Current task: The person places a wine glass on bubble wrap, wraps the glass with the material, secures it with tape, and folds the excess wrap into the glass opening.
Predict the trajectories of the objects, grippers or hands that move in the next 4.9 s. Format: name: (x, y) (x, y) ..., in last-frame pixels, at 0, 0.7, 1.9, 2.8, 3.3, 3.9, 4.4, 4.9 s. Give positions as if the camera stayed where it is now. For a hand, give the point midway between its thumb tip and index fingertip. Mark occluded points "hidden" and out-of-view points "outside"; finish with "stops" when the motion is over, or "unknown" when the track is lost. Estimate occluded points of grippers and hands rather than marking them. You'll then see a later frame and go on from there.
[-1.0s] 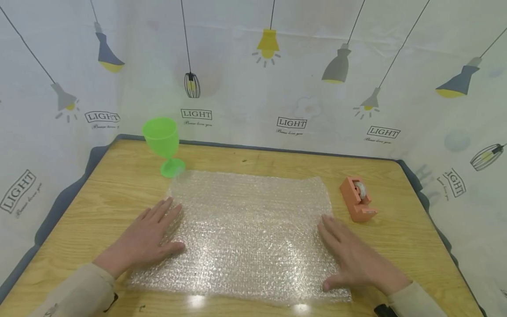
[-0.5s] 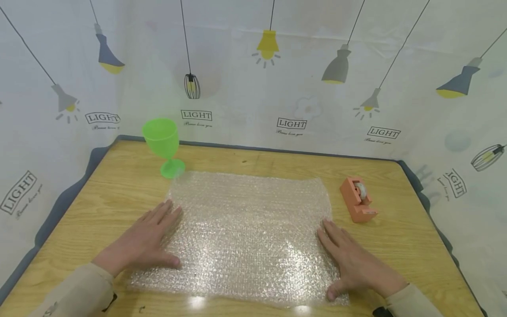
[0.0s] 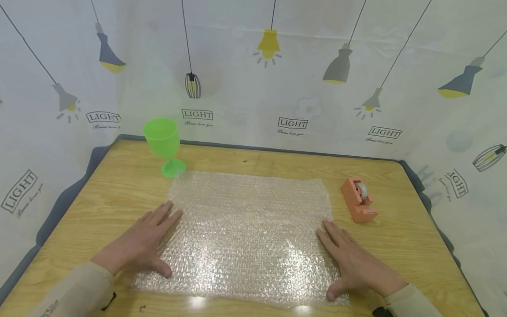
green plastic wine glass: (166, 145) (166, 145) (166, 145) (165, 145) (161, 143) (157, 140) (163, 150) (167, 160)
left hand: (181, 237) (180, 202) (164, 146) (168, 139) (163, 137) (161, 135) (167, 144) (171, 154)

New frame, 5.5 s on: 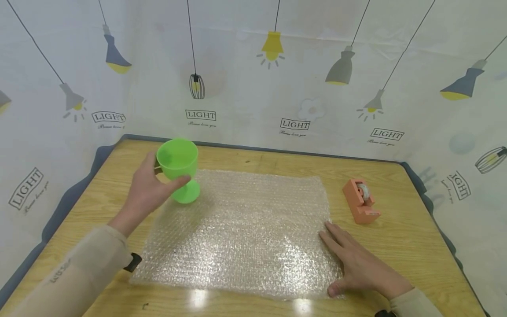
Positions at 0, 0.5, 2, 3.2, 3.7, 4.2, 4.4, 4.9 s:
green plastic wine glass: (180, 169) (182, 172) (203, 183) (236, 192) (252, 197) (268, 203) (276, 206) (287, 213)
left hand: (184, 163) (186, 166) (207, 178) (239, 184) (255, 189) (271, 195) (278, 197) (289, 204)

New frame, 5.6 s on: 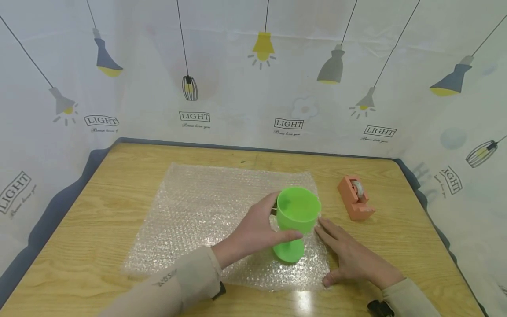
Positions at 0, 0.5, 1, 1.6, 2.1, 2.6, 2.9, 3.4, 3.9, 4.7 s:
green plastic wine glass: (296, 223) (301, 224) (298, 222) (297, 224) (300, 230) (302, 234) (302, 234) (302, 234) (301, 234) (298, 234)
left hand: (296, 211) (301, 210) (296, 200) (297, 205) (301, 212) (303, 215) (303, 215) (303, 217) (303, 217) (296, 217)
right hand: (316, 249) (314, 248) (316, 249) (316, 249) (316, 249) (316, 248) (317, 247) (323, 225) (321, 221) (315, 216)

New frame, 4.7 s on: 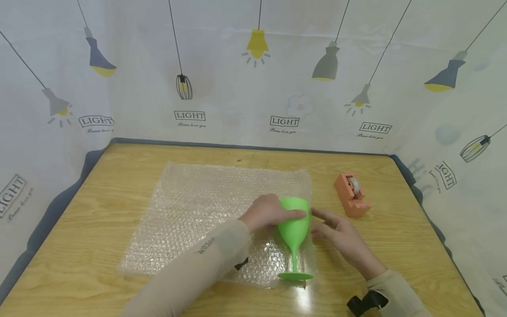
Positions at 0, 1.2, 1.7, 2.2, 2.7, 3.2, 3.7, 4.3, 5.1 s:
green plastic wine glass: (294, 231) (281, 229) (278, 229) (273, 228) (270, 228) (268, 228) (265, 228) (261, 227) (254, 227)
clear bubble wrap sheet: (231, 221) (226, 221) (224, 220) (223, 220) stops
left hand: (292, 214) (273, 210) (270, 211) (272, 211) (271, 212) (267, 212) (261, 216) (253, 211) (243, 206)
right hand: (311, 213) (294, 213) (289, 212) (282, 212) (277, 212) (279, 211) (278, 209) (272, 209) (263, 209)

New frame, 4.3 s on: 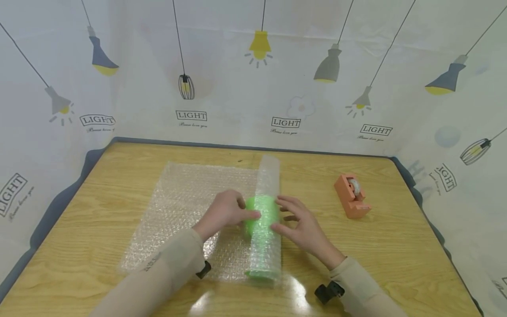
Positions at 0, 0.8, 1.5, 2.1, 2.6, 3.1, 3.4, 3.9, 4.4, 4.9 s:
green plastic wine glass: (261, 228) (255, 228) (253, 228) (249, 228) (248, 227) (256, 227) (258, 227) (260, 227) (258, 228) (255, 227)
clear bubble wrap sheet: (221, 219) (220, 219) (220, 220) (219, 219) (219, 219) (229, 220) (233, 220) stops
left hand: (253, 211) (244, 207) (237, 214) (246, 215) (246, 213) (252, 214) (253, 212) (252, 210) (248, 211) (244, 210)
right hand: (273, 210) (264, 210) (261, 209) (255, 209) (265, 204) (266, 203) (269, 202) (272, 202) (268, 203) (263, 203)

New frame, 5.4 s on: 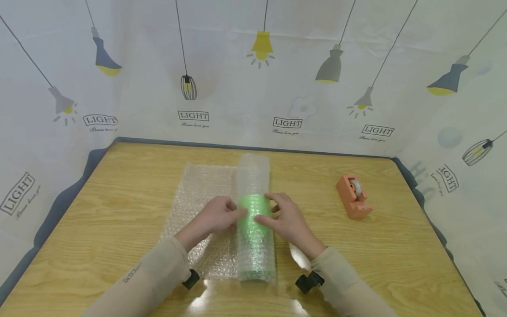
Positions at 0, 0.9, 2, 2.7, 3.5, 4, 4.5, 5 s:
green plastic wine glass: (254, 227) (249, 227) (244, 228) (239, 227) (236, 227) (237, 226) (237, 226) (247, 225)
left hand: (244, 210) (244, 215) (236, 204) (229, 205) (226, 209) (227, 207) (228, 207) (234, 208)
right hand: (260, 203) (260, 205) (252, 208) (244, 208) (248, 207) (248, 207) (247, 207) (255, 205)

